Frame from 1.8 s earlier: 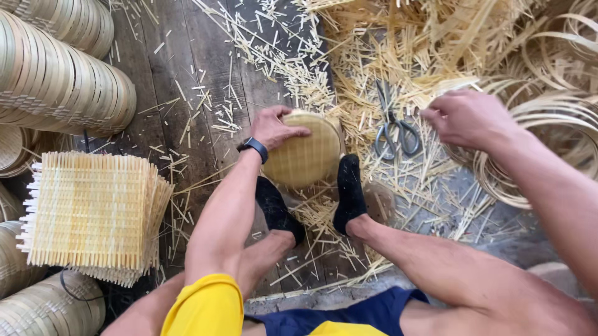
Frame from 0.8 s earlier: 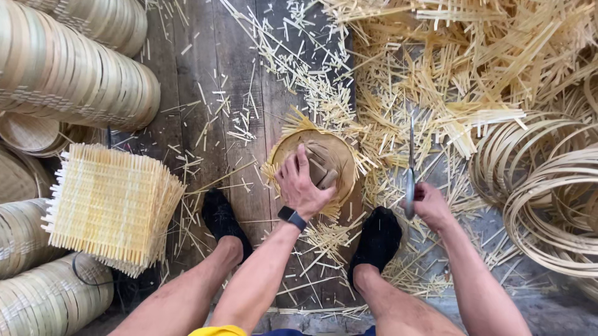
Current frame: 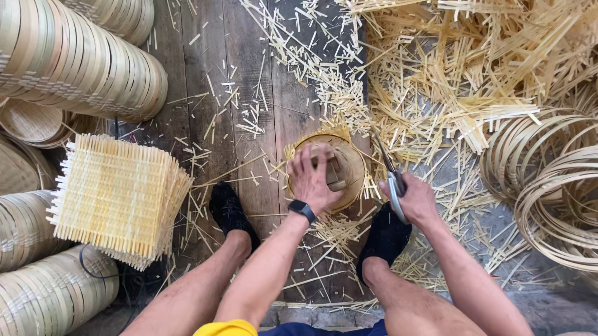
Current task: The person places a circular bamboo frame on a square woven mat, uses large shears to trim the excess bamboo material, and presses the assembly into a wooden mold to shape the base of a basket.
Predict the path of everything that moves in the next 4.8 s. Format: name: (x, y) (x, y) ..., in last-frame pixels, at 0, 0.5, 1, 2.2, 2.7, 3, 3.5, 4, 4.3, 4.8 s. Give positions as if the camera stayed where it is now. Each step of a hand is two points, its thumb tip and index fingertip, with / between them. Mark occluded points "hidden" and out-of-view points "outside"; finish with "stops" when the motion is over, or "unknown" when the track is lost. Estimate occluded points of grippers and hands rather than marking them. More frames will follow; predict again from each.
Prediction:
large metal shears: (392, 175) (385, 165) (390, 159) (381, 156) (383, 157) (371, 155) stops
round wooden mold: (330, 169) (334, 168) (338, 171) (336, 173) (337, 179) (337, 180) (334, 173) (333, 177) (335, 181) (330, 175)
left hand: (344, 191)/(320, 144) (351, 187)/(334, 146) (347, 195)/(352, 153) (356, 190)/(338, 153) (346, 205)/(348, 168) (342, 206)/(352, 173) (352, 184)/(321, 147) (341, 198)/(340, 151) (335, 206)/(350, 159) (350, 186)/(329, 148)
right hand: (379, 189)/(398, 195) (401, 176)/(413, 170) (403, 169)/(417, 163) (399, 165)/(411, 160) (398, 168)/(411, 160) (383, 168)/(404, 160) (381, 166)/(402, 159) (394, 166)/(405, 159) (384, 167)/(400, 154) (387, 169)/(396, 154)

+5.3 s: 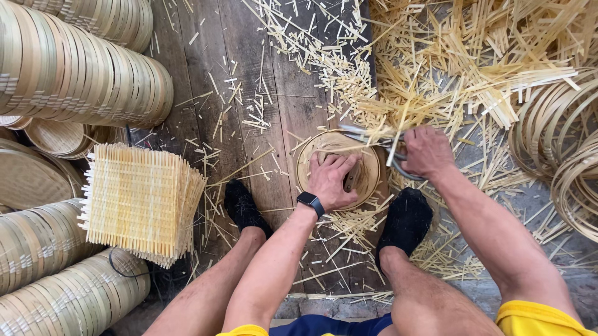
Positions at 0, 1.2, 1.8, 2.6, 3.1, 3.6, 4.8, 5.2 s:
large metal shears: (383, 142) (449, 160) (435, 120) stops
round woven bamboo tray: (338, 170) (345, 169) (348, 171) (349, 175) (345, 167) (343, 173) (315, 158) (297, 161)
round wooden mold: (343, 168) (341, 169) (342, 176) (347, 176) (343, 163) (340, 173) (345, 163) (384, 160)
left hand: (353, 193)/(359, 155) (352, 193)/(362, 170) (337, 132)/(330, 132) (314, 163)/(311, 161) (311, 173)/(315, 171) (324, 198)/(325, 194) (298, 148)/(307, 143) (276, 174)/(280, 173)
right hand: (403, 152)/(416, 141) (442, 170)/(453, 169) (396, 162)/(409, 148) (384, 174)/(386, 172) (386, 173)/(381, 173) (378, 183)/(375, 176) (348, 199)/(367, 148) (384, 194)/(421, 146)

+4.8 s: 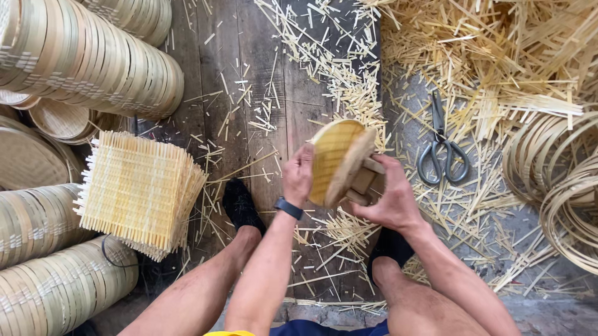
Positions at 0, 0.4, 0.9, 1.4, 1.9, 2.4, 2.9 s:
round woven bamboo tray: (329, 161) (306, 164) outside hidden hidden hidden hidden
round wooden mold: (356, 169) (393, 169) (353, 173) (327, 163) stops
square woven bamboo mat: (133, 189) (133, 189) (133, 189) (133, 189) (128, 180) (128, 179) (88, 159)
left hand: (308, 151)/(316, 148) (279, 176)/(282, 175) (331, 167)/(335, 168) (202, 158)/(173, 137) (175, 199)/(137, 189) (167, 200)/(128, 183) (67, 165)/(78, 172)
right hand: (354, 204)/(378, 156) (390, 202)/(428, 159) (386, 180)/(378, 156) (371, 176)/(366, 180) (379, 179)/(376, 182) stops

